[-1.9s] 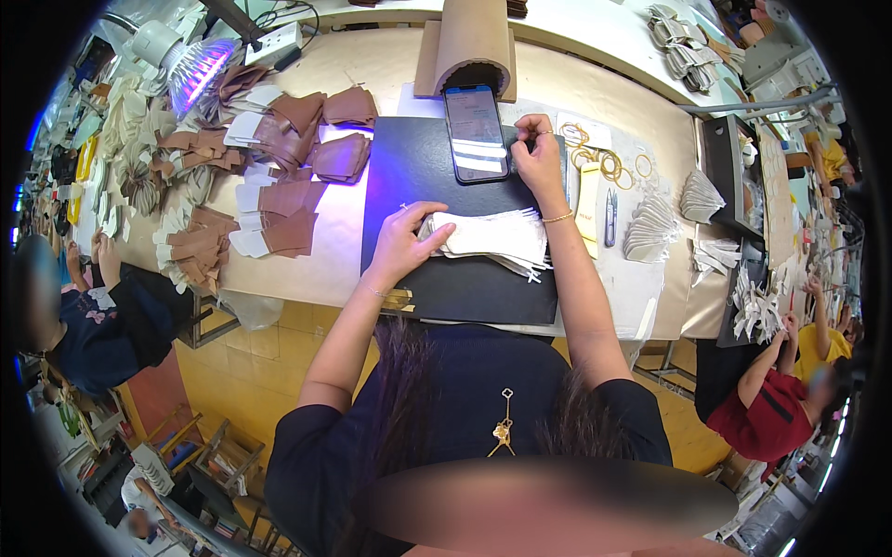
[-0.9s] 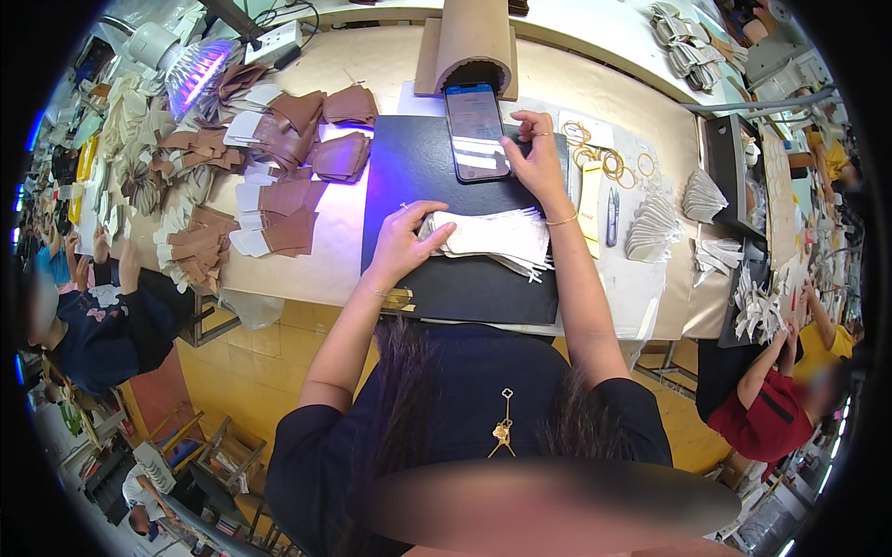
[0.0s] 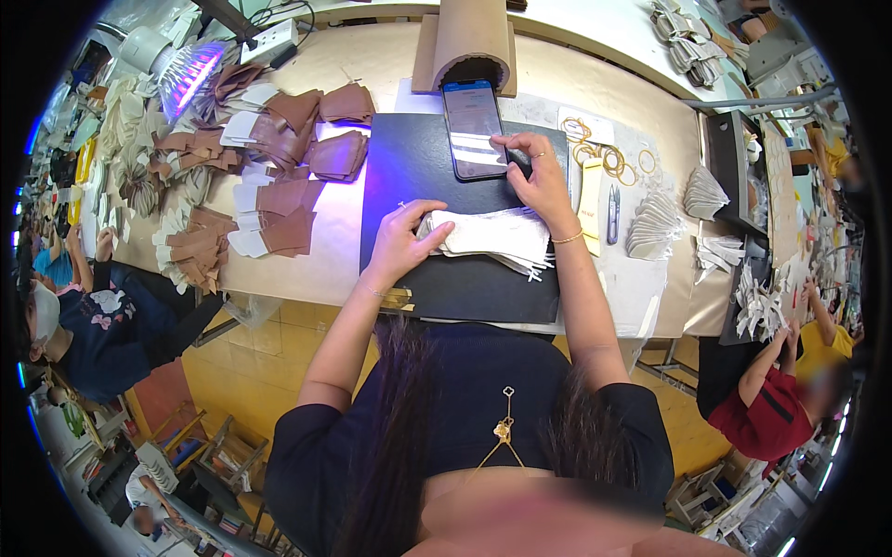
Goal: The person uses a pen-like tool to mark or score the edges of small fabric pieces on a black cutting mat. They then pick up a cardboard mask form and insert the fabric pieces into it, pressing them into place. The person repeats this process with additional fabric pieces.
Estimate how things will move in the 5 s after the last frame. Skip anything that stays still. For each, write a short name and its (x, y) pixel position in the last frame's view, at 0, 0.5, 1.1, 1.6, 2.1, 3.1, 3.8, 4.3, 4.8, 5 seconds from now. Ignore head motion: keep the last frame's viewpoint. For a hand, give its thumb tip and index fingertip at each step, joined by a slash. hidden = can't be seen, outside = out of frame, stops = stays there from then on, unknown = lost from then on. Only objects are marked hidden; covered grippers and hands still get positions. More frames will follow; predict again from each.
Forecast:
black smartphone: (474, 131) (474, 131) (474, 131) (474, 131) (475, 130) (469, 86) (472, 76) stops
stack of white fabric pieces: (488, 235) (489, 236) (488, 236) (488, 236) (487, 235) (489, 235) (487, 236) (487, 232) (501, 260) (623, 301)
left hand: (450, 225)/(441, 208) (450, 224)/(441, 207) (450, 225)/(441, 207) (449, 226)/(440, 207) (448, 224)/(441, 206) (448, 224)/(441, 206) (442, 225)/(435, 208) (446, 232)/(430, 194) (451, 260)/(449, 209) (431, 226)/(422, 179)
right hand: (515, 166)/(510, 145) (514, 170)/(514, 148) (511, 167)/(519, 147) (505, 170)/(510, 176) (500, 169)/(502, 163) (480, 89)/(506, 36) (453, 131)/(464, 101) (478, 132)/(475, 116) (506, 283)/(511, 247) (615, 319)/(617, 290)

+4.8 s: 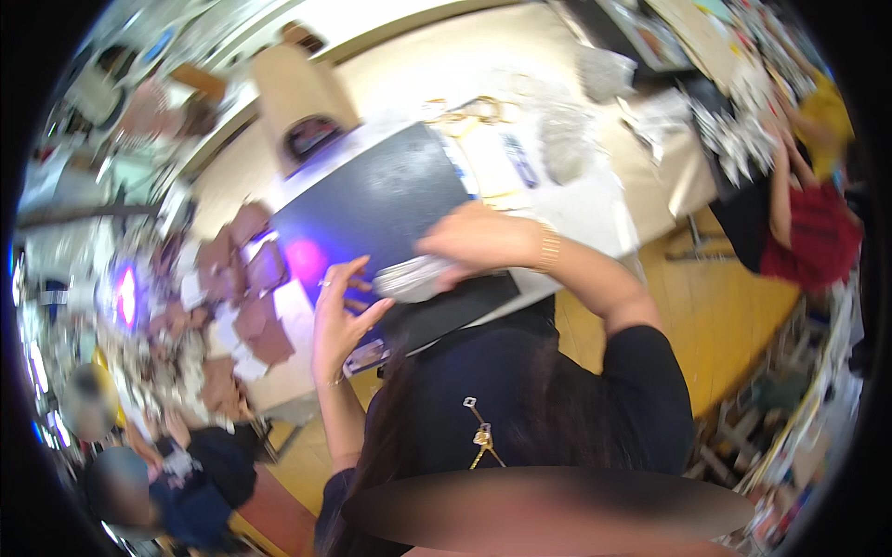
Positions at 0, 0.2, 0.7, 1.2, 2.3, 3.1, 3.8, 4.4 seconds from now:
black smartphone: (312, 138) (312, 138) (311, 134) (304, 167) hidden hidden hidden hidden
stack of white fabric pieces: (429, 273) (577, 233) (596, 221) (603, 225) (592, 220) stops
curved cardboard form: (297, 102) (297, 102) (299, 95) (276, 108) (394, 273) stops
brown leather piece with white tip: hidden hidden hidden hidden hidden (262, 353) (398, 294) (391, 291)
white fabric piece: hidden hidden hidden hidden hidden hidden (615, 207) (691, 147)
left hand: (392, 297)/(365, 257) (359, 281)/(329, 248) (291, 142)/(262, 106) (268, 171)/(234, 131) (244, 356)/(227, 359) (243, 369)/(245, 377) (367, 293)/(373, 292) (356, 296)/(362, 295)
right hand: (454, 286)/(441, 252) (588, 251)/(574, 222) (600, 217)/(593, 187) (594, 205)/(593, 184) (609, 178)/(603, 166) (607, 230)/(600, 213) (621, 204)/(620, 198) (708, 140)/(716, 139)

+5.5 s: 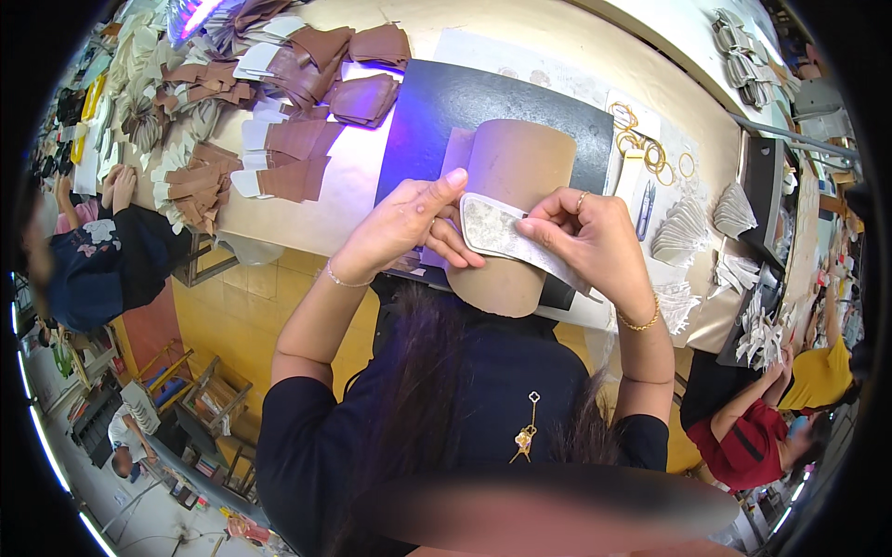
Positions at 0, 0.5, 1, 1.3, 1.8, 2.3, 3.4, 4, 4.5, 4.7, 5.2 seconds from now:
brown leather piece with white tip: (499, 253) (500, 256) (497, 241) (495, 239) (484, 230) (492, 206) (484, 102) stops
white fabric piece: (519, 238) (515, 239) (503, 236) (498, 235) (492, 231) (494, 204) (486, 93) stops
white fabric piece: hidden hidden hidden hidden hidden hidden hidden hidden (643, 302) (660, 325) (678, 319)
left hand: (458, 161)/(479, 212) (478, 219)/(477, 223) (459, 215)/(461, 220) (458, 214)/(460, 217) (457, 210)/(457, 213) (456, 183)/(465, 183) (215, 144)/(212, 146) (246, 173)/(232, 175) (219, 182)/(225, 173) (231, 171)/(235, 164) (257, 165)/(262, 157)
right hand: (520, 225)/(533, 222) (528, 237)/(540, 221) (549, 241)/(561, 202) (550, 225)/(587, 177) (491, 325)/(484, 247) (595, 262)/(601, 200) (652, 323)/(655, 317) (663, 321)/(666, 316) (653, 315)/(659, 307) (657, 315)/(661, 311) (689, 299)/(693, 297)

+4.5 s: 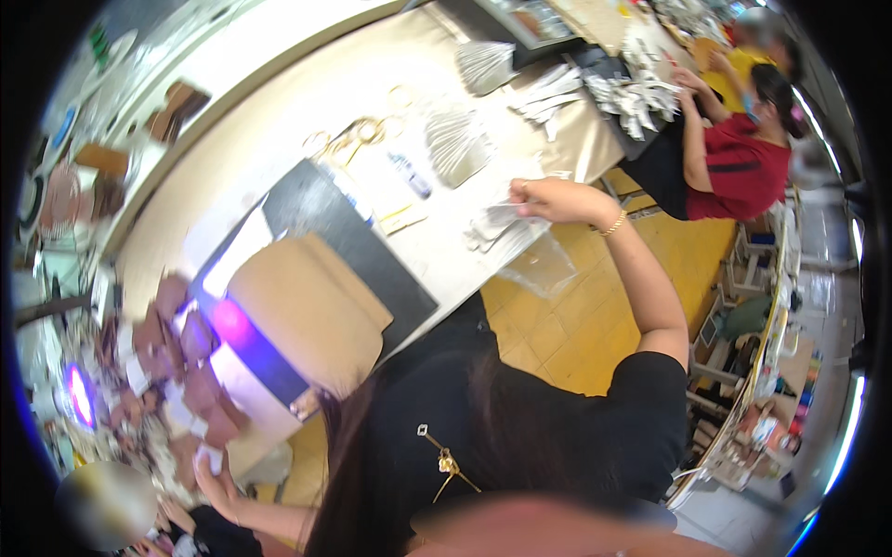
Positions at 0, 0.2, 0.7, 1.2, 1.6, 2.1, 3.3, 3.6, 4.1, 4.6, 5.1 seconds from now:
white fabric piece: (502, 216) (535, 212) (551, 184) (582, 134) (588, 129) (572, 122) (585, 54) (384, 75) (166, 384) (202, 408) (222, 381)
brown leather piece with white tip: hidden hidden hidden hidden hidden hidden (227, 411) (227, 411) (223, 405) (230, 398) (260, 430)
left hand: (200, 455)/(199, 446) (199, 443)/(198, 436) (208, 423)/(206, 415) (210, 439)/(204, 422) (215, 439)/(207, 423) (159, 413)/(133, 411) (496, 268)/(492, 237) (188, 410)/(175, 421) (219, 406)/(211, 408) (220, 402)/(220, 397) (193, 401)/(196, 404)
right hand: (520, 214)/(519, 202) (521, 211)/(523, 203) (537, 163)/(541, 156) (589, 119)/(594, 119) (596, 119)/(603, 122) (575, 120)/(585, 109) (587, 46)/(585, 39) (385, 77)/(378, 51) (209, 378)/(187, 382) (217, 392)/(217, 390) (261, 400)/(254, 405)

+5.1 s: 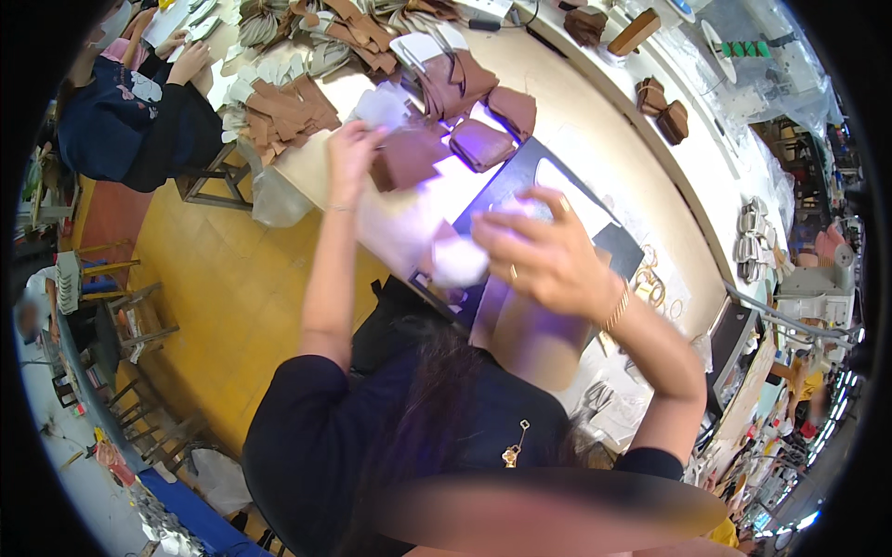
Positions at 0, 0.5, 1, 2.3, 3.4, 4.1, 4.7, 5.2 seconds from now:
white fabric piece: (513, 216) (775, 299) (551, 251) (561, 307) (554, 304) (577, 304) (561, 302) (576, 196)
brown leather piece with white tip: (449, 256) (719, 328) (558, 306) (548, 320) (546, 305) (562, 299) (554, 302) (568, 198)
left hand: (385, 122)/(377, 123) (361, 136)/(343, 125) (538, 301)/(531, 285) (533, 249)/(529, 284) (511, 276)/(504, 281) (506, 278)/(505, 280) (523, 264)/(511, 260) (535, 136)/(529, 134)
right hand: (496, 264)/(491, 256) (743, 331)/(747, 315) (555, 297)/(559, 278) (568, 296)/(579, 306) (579, 312)/(591, 304) (492, 355)/(521, 285) (594, 365)/(587, 309) (611, 426)/(621, 416)

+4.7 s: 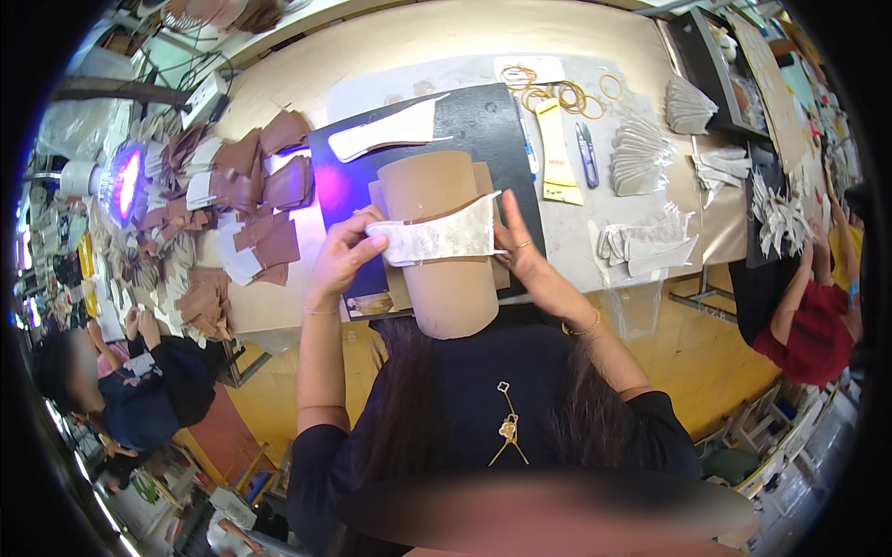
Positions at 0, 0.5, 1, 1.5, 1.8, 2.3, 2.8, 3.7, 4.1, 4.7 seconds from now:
white fabric piece: (438, 235) (383, 125) stops
brown leather piece with white tip: (438, 238) (382, 135) (385, 144) stops
white fabric piece: hidden hidden hidden (675, 273) (684, 258) (700, 235) (701, 262) (589, 273) (643, 198) (435, 137)
brown leather piece with white tip: hidden hidden hidden (278, 245) (278, 245) (259, 246) (212, 270) (444, 192) (439, 263) (433, 209)
brown leather piece with white tip: hidden hidden hidden hidden hidden hidden hidden (444, 200) (438, 269) (443, 284)
left hand: (383, 239)/(384, 239) (319, 125)/(321, 124) (230, 192)/(225, 186) (255, 254)/(233, 259) (256, 251)/(233, 260) (240, 265)/(237, 271) (180, 298)/(177, 288) (416, 204)/(420, 182) (414, 268)/(403, 250) (400, 214)/(396, 197)
right hand: (529, 258)/(502, 193) (662, 260)/(661, 242) (660, 268)/(662, 263) (672, 264)/(679, 260) (680, 256)/(687, 249) (700, 255)/(698, 245) (701, 246)/(699, 233) (585, 285)/(570, 263) (636, 189)/(616, 146) (429, 126)/(402, 132)

